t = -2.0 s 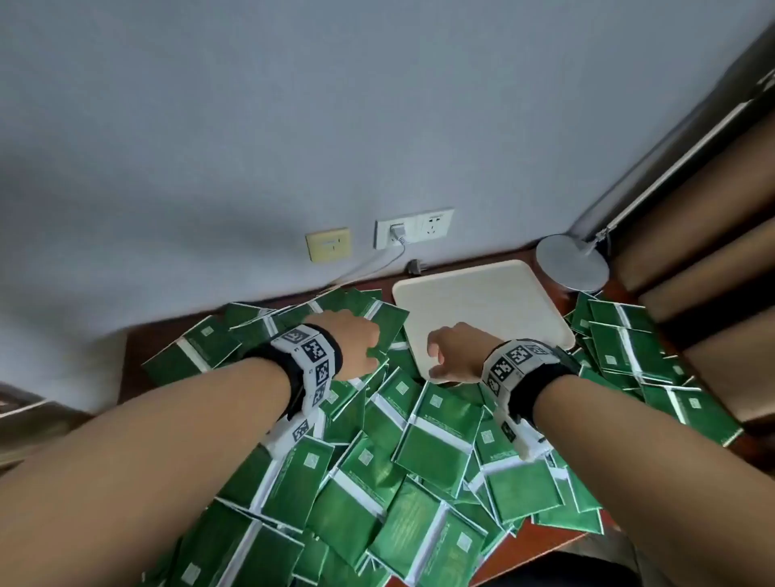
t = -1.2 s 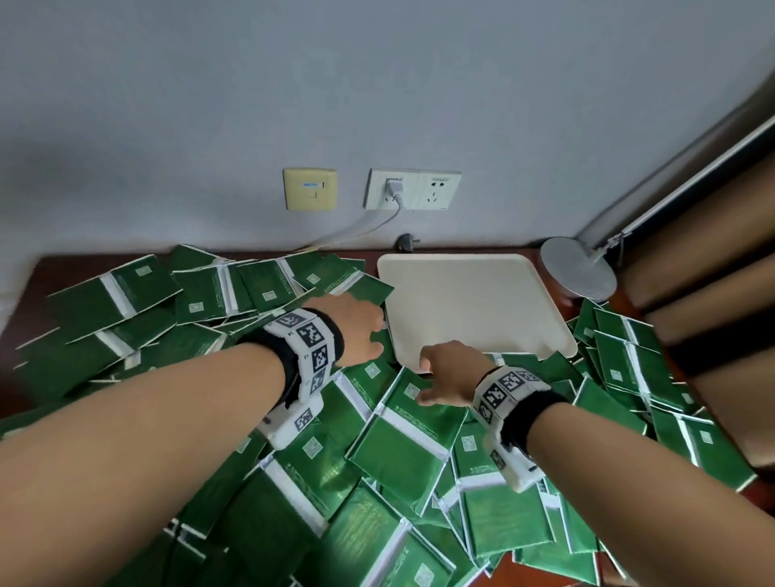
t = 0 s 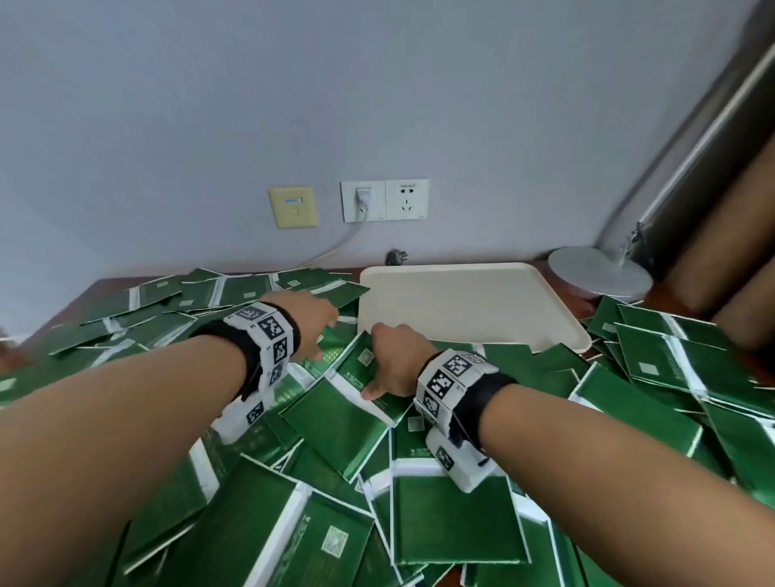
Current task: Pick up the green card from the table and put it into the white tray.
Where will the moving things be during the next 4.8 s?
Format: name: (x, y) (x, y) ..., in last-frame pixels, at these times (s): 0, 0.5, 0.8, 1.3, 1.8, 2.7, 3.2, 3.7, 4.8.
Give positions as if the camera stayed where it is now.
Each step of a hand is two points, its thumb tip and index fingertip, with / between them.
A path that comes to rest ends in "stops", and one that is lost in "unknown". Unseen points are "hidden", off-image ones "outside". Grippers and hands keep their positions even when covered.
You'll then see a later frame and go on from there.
green card with white stripe: (351, 405) (429, 371) (430, 375) (417, 400) (396, 397) (396, 372) (425, 278) (437, 304) (432, 276)
green card with white stripe: (303, 375) (329, 349) (332, 362) (336, 392) (351, 391) (351, 357) (395, 267) (411, 311) (408, 280)
left hand: (323, 355)/(330, 322) (325, 320)/(326, 303) (321, 337)/(332, 328) (317, 386)/(345, 365) (333, 423)/(353, 368) (335, 355)/(340, 346) (372, 265)/(375, 269) (402, 330)/(388, 318) (394, 300)/(401, 283)
right hand: (361, 396)/(378, 351) (444, 352)/(429, 336) (444, 349)/(433, 348) (432, 391)/(416, 377) (421, 422)/(417, 397) (421, 364)/(416, 366) (446, 271)/(442, 272) (458, 321)/(456, 316) (455, 301)/(435, 275)

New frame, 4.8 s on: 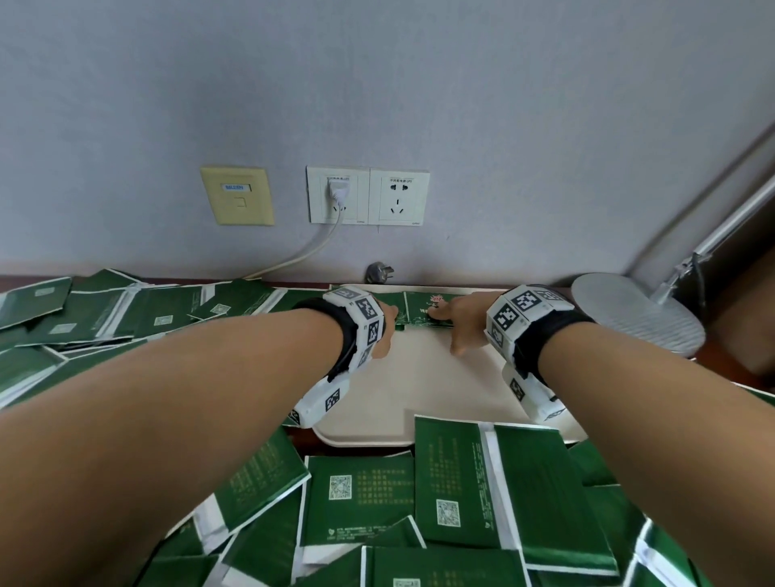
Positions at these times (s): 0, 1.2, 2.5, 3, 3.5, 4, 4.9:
green card with white stripe: (426, 309) (440, 324) stops
green card with white stripe: (392, 307) (360, 316) stops
green card with white stripe: (442, 569) (455, 572) outside (335, 502) (292, 527) (277, 550) (251, 575)
green card with white stripe: (357, 502) (357, 502) (210, 518) outside outside outside outside
left hand: (372, 337)/(383, 311) (341, 544)/(335, 516) (178, 445)/(203, 397) outside outside outside outside
right hand: (455, 345)/(429, 303) outside/(440, 576) outside (283, 560)/(308, 510) outside outside outside

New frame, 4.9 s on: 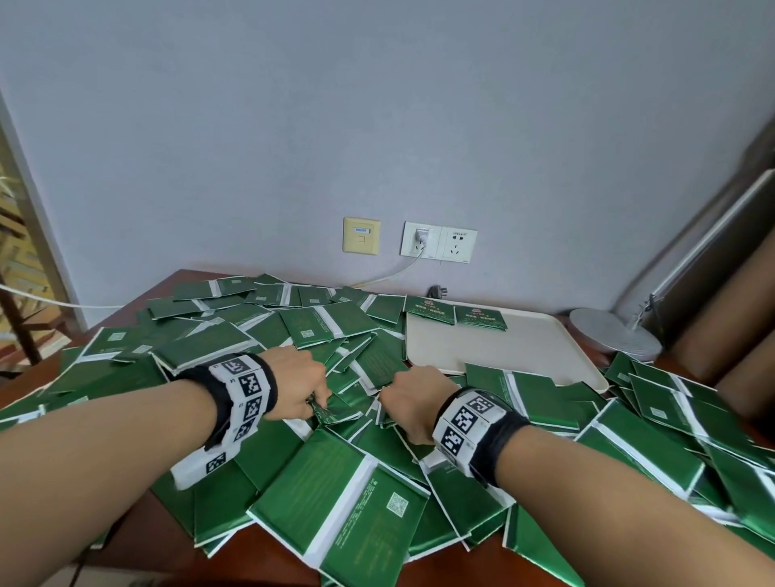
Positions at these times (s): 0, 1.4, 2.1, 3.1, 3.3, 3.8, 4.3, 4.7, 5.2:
green card with white stripe: (385, 414) (466, 309) (468, 307) (484, 314) stops
green card with white stripe: (333, 409) (445, 310) (450, 309) (436, 308) stops
green card with white stripe: (458, 490) (458, 490) (458, 490) (458, 490) (458, 490) (487, 456) (450, 412) (380, 405) (378, 414)
green card with white stripe: (521, 395) (521, 395) (521, 395) (521, 395) (521, 395) (490, 387) (476, 392) (460, 433) (466, 423)
left hand: (319, 408)/(331, 404) (431, 303)/(431, 303) (452, 317)/(442, 307) (464, 319)/(449, 307) (463, 362)/(450, 341) (449, 442)/(431, 402) (420, 380)/(419, 380) (375, 372)/(367, 368) (376, 395)/(384, 376)
right hand: (411, 419)/(405, 411) (478, 313)/(477, 311) (467, 317)/(477, 310) (505, 330)/(512, 315) (506, 364)/(514, 344) (508, 420)/(503, 392) (483, 381)/(481, 366) (415, 392)/(433, 391) (467, 420)/(454, 383)

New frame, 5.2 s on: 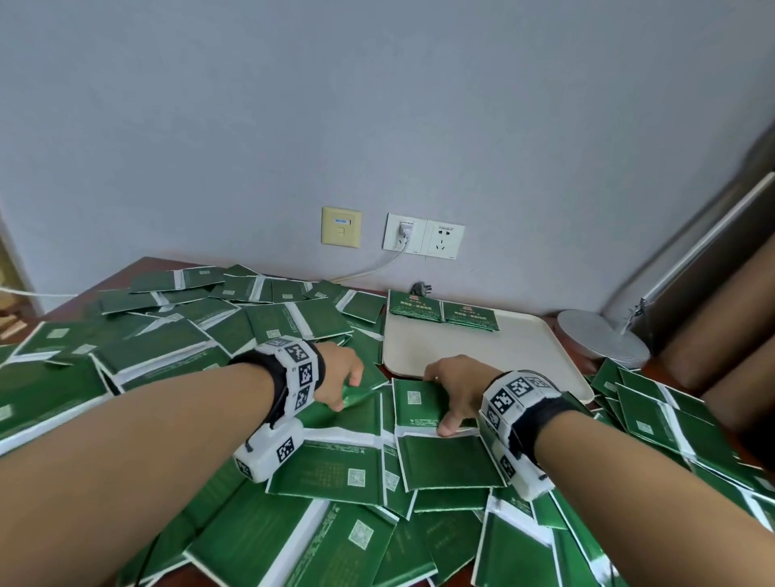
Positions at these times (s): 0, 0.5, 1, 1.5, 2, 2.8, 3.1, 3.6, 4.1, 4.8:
green card with white stripe: (333, 442) (341, 406) (361, 426) (364, 415) (370, 398) (435, 284) (431, 305) (432, 302) (415, 305) (415, 305)
green card with white stripe: (442, 436) (426, 416) (392, 411) (395, 411) (403, 396) (458, 289) (453, 310) (463, 307) (473, 316) (473, 316)
left hand: (343, 406)/(354, 384) (346, 390)/(350, 383) (342, 453)/(356, 412) (341, 423)/(361, 408) (354, 399)/(368, 395) (412, 268)/(430, 273) (418, 300)/(431, 300) (426, 311)/(425, 291) (402, 394)/(408, 363) (381, 439)/(402, 387)
right hand: (442, 436)/(430, 393) (441, 412)/(434, 391) (416, 449)/(419, 430) (420, 434)/(421, 422) (428, 405)/(423, 399) (477, 291)/(468, 288) (470, 316)/(458, 311) (476, 312)/(470, 301) (461, 398)/(452, 374) (434, 453)/(434, 407)

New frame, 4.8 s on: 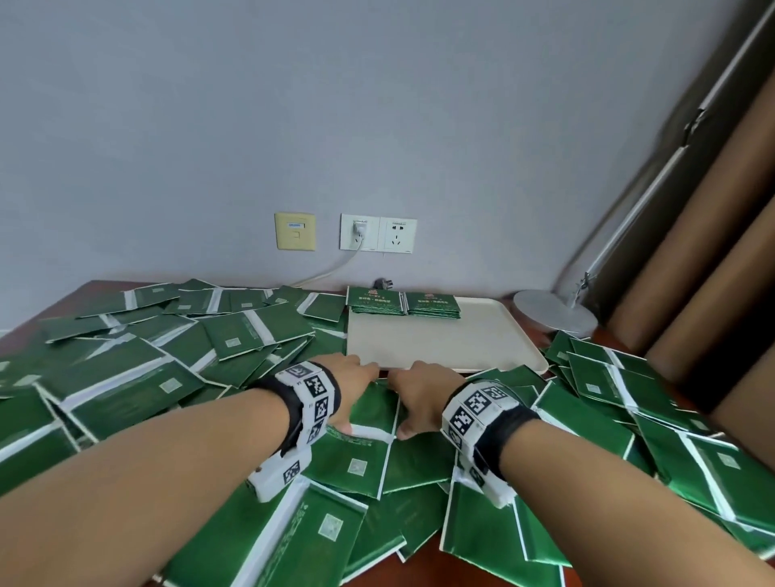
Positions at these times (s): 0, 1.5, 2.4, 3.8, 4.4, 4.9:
green card with white stripe: hidden (343, 387) (291, 417) (337, 417) (344, 383) (379, 274)
green card with white stripe: (357, 445) (357, 445) (403, 414) (377, 409) (384, 392) (421, 276)
left hand: (348, 432)/(366, 379) (340, 335)/(323, 348) (296, 371)/(301, 360) (307, 437)/(311, 415) (335, 374)/(319, 378) (358, 270)/(367, 280)
right hand: (400, 437)/(397, 395) (400, 417)/(388, 374) (423, 387)/(412, 380) (401, 447)/(390, 430) (398, 398)/(398, 391) (433, 282)/(425, 276)

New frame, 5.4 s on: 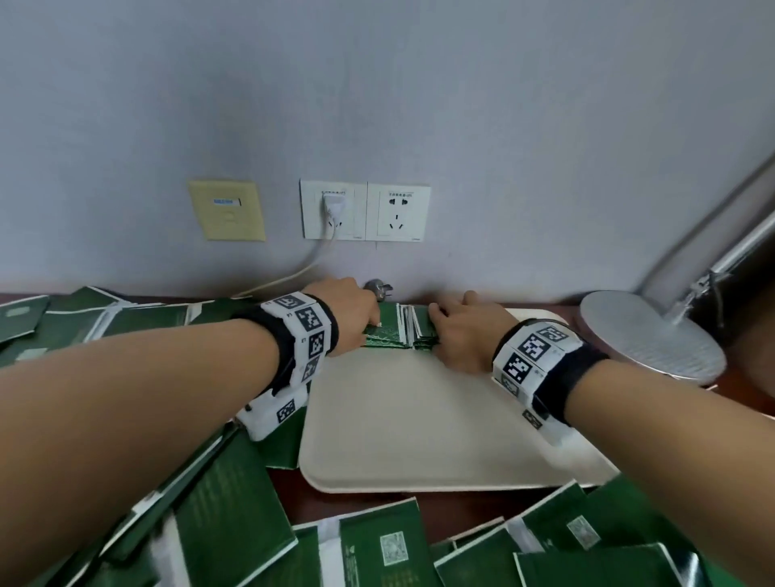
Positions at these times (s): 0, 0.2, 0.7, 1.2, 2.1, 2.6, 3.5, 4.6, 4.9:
green card with white stripe: (385, 324) (385, 325) (387, 324) (384, 330) (358, 337) stops
green card with white stripe: (421, 326) (421, 326) (425, 323) (446, 330) (452, 341) stops
left hand: (364, 331)/(379, 319) (365, 341)/(378, 320) (365, 339)/(385, 314) (371, 377)/(388, 314) outside/(150, 553) outside outside outside outside
right hand: (436, 340)/(440, 316) (423, 339)/(432, 310) (418, 333)/(421, 301) (452, 361)/(459, 302) outside outside outside/(216, 507) outside outside

